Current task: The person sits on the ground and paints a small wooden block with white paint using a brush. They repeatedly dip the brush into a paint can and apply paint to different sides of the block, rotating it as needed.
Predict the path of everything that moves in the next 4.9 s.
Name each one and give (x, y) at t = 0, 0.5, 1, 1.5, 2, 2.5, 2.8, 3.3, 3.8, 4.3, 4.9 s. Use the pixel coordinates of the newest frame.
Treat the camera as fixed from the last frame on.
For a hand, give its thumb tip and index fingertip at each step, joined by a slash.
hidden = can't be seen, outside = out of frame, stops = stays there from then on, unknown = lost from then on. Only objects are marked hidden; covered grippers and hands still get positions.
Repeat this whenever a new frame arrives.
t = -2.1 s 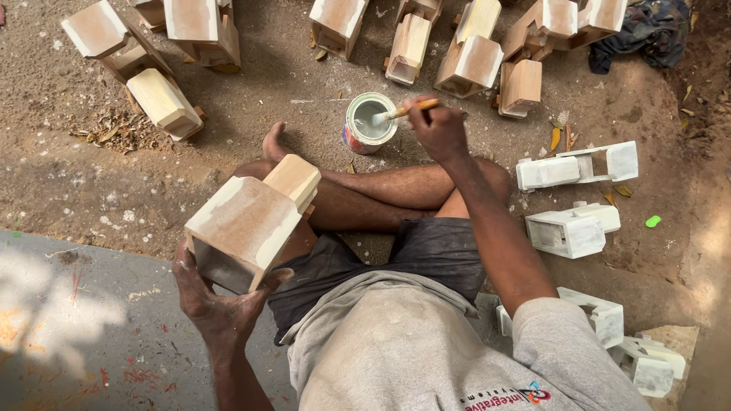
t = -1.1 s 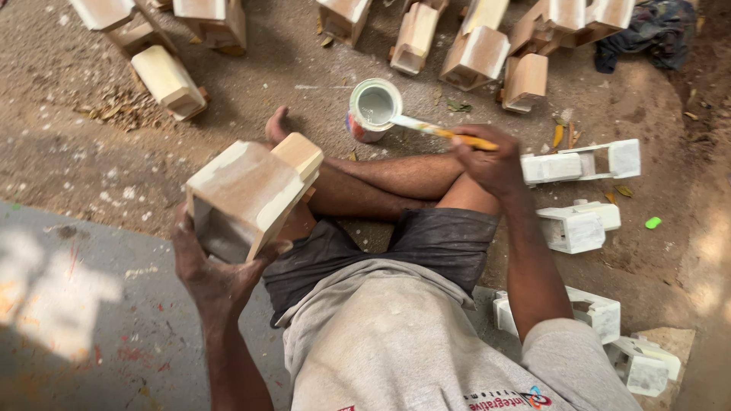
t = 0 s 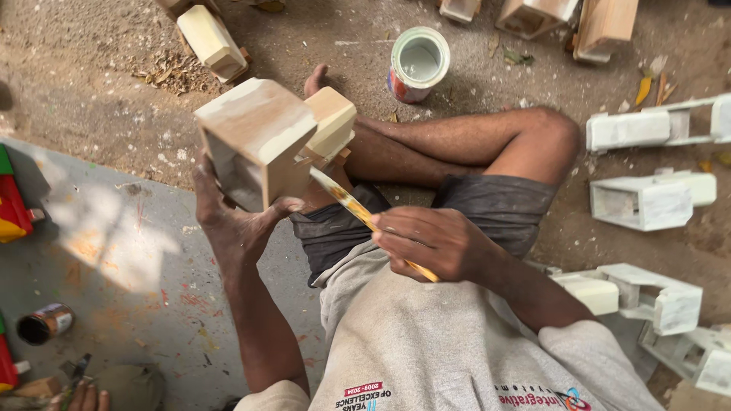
yellow-handled paintbrush: (372, 223) (358, 213) (340, 203) (346, 212) (354, 222) (371, 225) (373, 225) (393, 219) (378, 207) (383, 217) (393, 225)
left hand: (301, 204)/(216, 145) (295, 210)/(205, 151) (291, 213)/(199, 153) (290, 219)/(199, 155) (292, 222)/(199, 158) (296, 221)/(205, 156) stops
right hand: (388, 251)/(381, 235) (375, 249)/(369, 229) (354, 240)/(346, 216) (357, 245)/(356, 223) (370, 257)/(365, 236) (392, 259)/(385, 243) (395, 259)/(387, 242) (421, 247)/(417, 236) (405, 226)/(403, 214) (407, 238)/(407, 236) (420, 243)/(419, 234)

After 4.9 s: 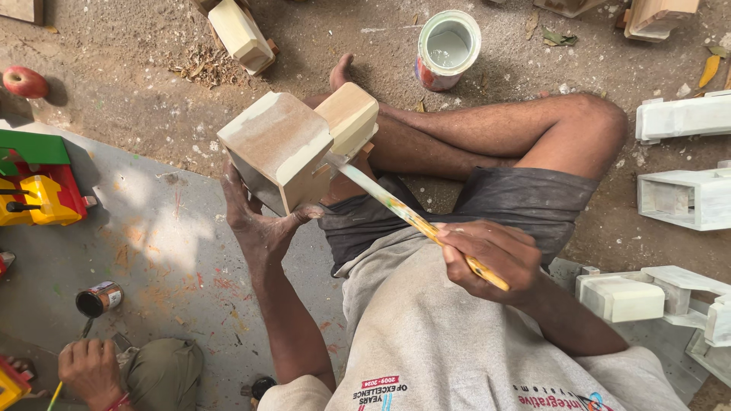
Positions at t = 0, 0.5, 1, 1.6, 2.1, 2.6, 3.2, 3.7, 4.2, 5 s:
wooden toy truck body: (297, 145) (298, 141) (295, 140) (311, 150) (309, 145) (302, 130) (306, 91) stops
yellow-handled paintbrush: (416, 220) (409, 211) (490, 174) (485, 49) (500, 50) (558, 46) (542, 166) (413, 207) (409, 195) (392, 191)
left hand: (319, 214)/(234, 153) (321, 209)/(237, 147) (314, 209)/(235, 149) (336, 214)/(249, 152) (335, 208)/(247, 144) (335, 187)/(251, 129) (341, 123)/(247, 81) (341, 110)/(245, 76) (341, 114)/(245, 78) (336, 114)/(240, 74)
right hand: (443, 239)/(442, 230) (434, 234)/(433, 227) (522, 191)/(528, 185) (483, 52)/(495, 45) (510, 46)/(523, 39) (581, 44)/(591, 36) (590, 196)/(592, 187) (436, 222)/(435, 218) (420, 208)/(419, 203) (411, 219)/(396, 202)

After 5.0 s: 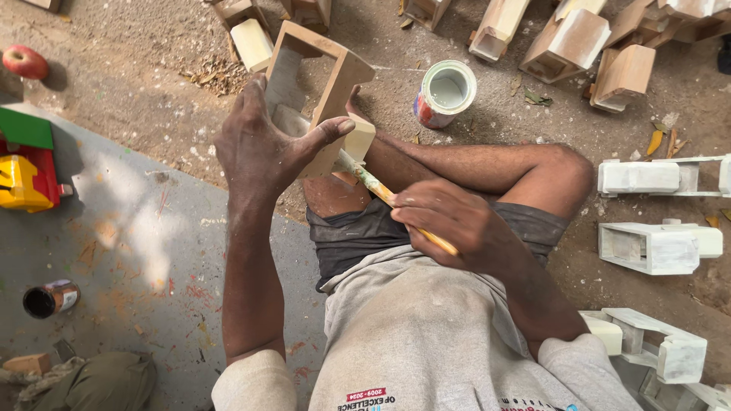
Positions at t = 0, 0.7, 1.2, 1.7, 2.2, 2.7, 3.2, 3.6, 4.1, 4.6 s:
wooden toy truck body: (321, 105) (320, 108) (319, 109) (321, 108) (316, 106) (314, 104) (314, 104) (310, 105) (296, 118) (297, 119)
yellow-handled paintbrush: (395, 202) (413, 199) (399, 198) (400, 192) (399, 204) (390, 200) (394, 199) (397, 204) (510, 113) (471, 94)
left hand: (350, 129)/(265, 81) (346, 133)/(262, 83) (346, 133)/(267, 91) (348, 132)/(267, 88) (340, 127)/(257, 81) (331, 117)/(256, 81) (331, 119)/(254, 81) (325, 116)/(254, 89) (310, 131)/(239, 97) (311, 136)/(243, 103)
right hand: (409, 231)/(400, 212) (421, 228)/(416, 220) (415, 228)/(407, 216) (409, 225)/(399, 209) (420, 245)/(410, 226) (394, 229)/(396, 214) (394, 222)/(402, 210) (398, 235)/(408, 221) (517, 123)/(529, 118) (464, 88)/(470, 85)

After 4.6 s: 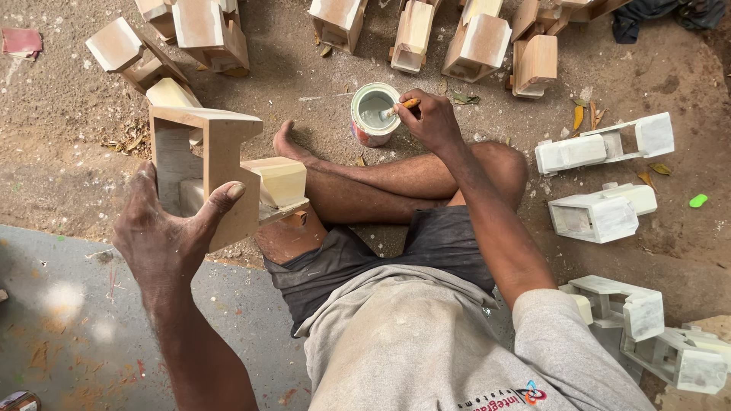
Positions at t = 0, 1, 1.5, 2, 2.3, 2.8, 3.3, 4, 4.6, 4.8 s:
wooden toy truck body: (225, 177) (233, 158) (231, 152) (229, 155) (226, 157) (227, 158) (230, 162) (232, 166) stops
yellow-handled paintbrush: (400, 108) (459, 147) (351, 238) (340, 244) (312, 231) (318, 241) (319, 232) (324, 236) (310, 224) (328, 226)
left hand: (242, 192)/(164, 172) (246, 165)/(174, 156) (244, 157)/(161, 144) (237, 158)/(181, 152) (234, 159)/(181, 155) (237, 161)/(176, 156) (245, 169)/(178, 158) (248, 178)/(171, 157) stops
right hand: (391, 104)/(397, 100) (491, 160)/(495, 155) (383, 275)/(377, 262) (361, 283)/(356, 271) (334, 265)/(324, 252) (333, 273)/(327, 259) (340, 256)/(328, 248) (342, 261)/(334, 253) (330, 248)/(318, 238) (347, 248)/(336, 240)

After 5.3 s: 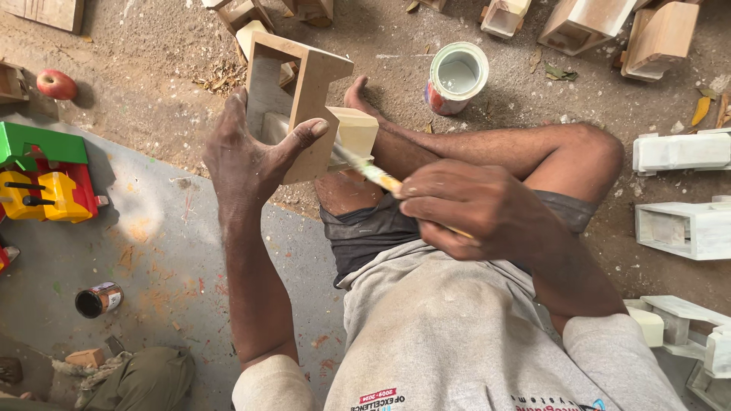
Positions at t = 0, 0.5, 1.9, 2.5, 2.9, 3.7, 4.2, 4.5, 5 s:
wooden toy truck body: (308, 113) (311, 115) (288, 155) (289, 182) (323, 202) (350, 199) (342, 209) (314, 209) (298, 220)
yellow-handled paintbrush: (402, 191) (403, 191) (413, 220) (515, 192) (546, 173) (413, 125) (463, 134) (495, 223) (449, 254)
left hand: (326, 129)/(256, 98) (330, 137)/(255, 96) (291, 199)/(228, 142) (239, 224)/(230, 176) (244, 195)/(267, 154) (325, 184)/(376, 156) (330, 171)/(371, 151) (326, 169)/(358, 151) (321, 165)/(353, 153)
right hand: (420, 218)/(410, 207) (415, 216)/(409, 202) (448, 248)/(448, 237) (600, 204)/(588, 208) (654, 188)/(625, 196) (523, 167)/(499, 160) (549, 184)/(540, 175) (588, 233)/(578, 236) (498, 260)/(490, 253)

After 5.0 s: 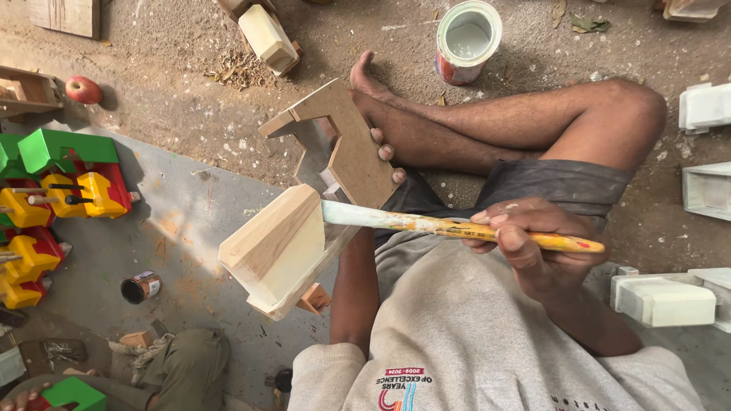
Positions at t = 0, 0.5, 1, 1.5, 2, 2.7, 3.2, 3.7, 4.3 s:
wooden toy truck body: (310, 203) (310, 204) (314, 203) (311, 204) (316, 208) (327, 203) (318, 203) (294, 203) (313, 194)
yellow-handled paintbrush: (459, 229) (458, 218) (471, 231) (503, 240) (514, 230) (468, 202) (517, 184) (546, 124) (547, 83)
left hand: (329, 147)/(360, 131) (329, 153)/(359, 132) (328, 153)/(359, 130) (332, 152)/(362, 137) (330, 152)/(358, 140) (340, 154)/(362, 151) (331, 153)/(358, 137) (300, 170)/(327, 135) (279, 200)/(319, 142)
right hand: (513, 233)/(504, 226) (518, 228)/(511, 218) (530, 246)/(518, 232) (565, 232)/(556, 232) (577, 221)/(566, 225) (532, 185)/(525, 188) (598, 169)/(587, 173) (627, 133)/(618, 133) (635, 91)/(623, 87)

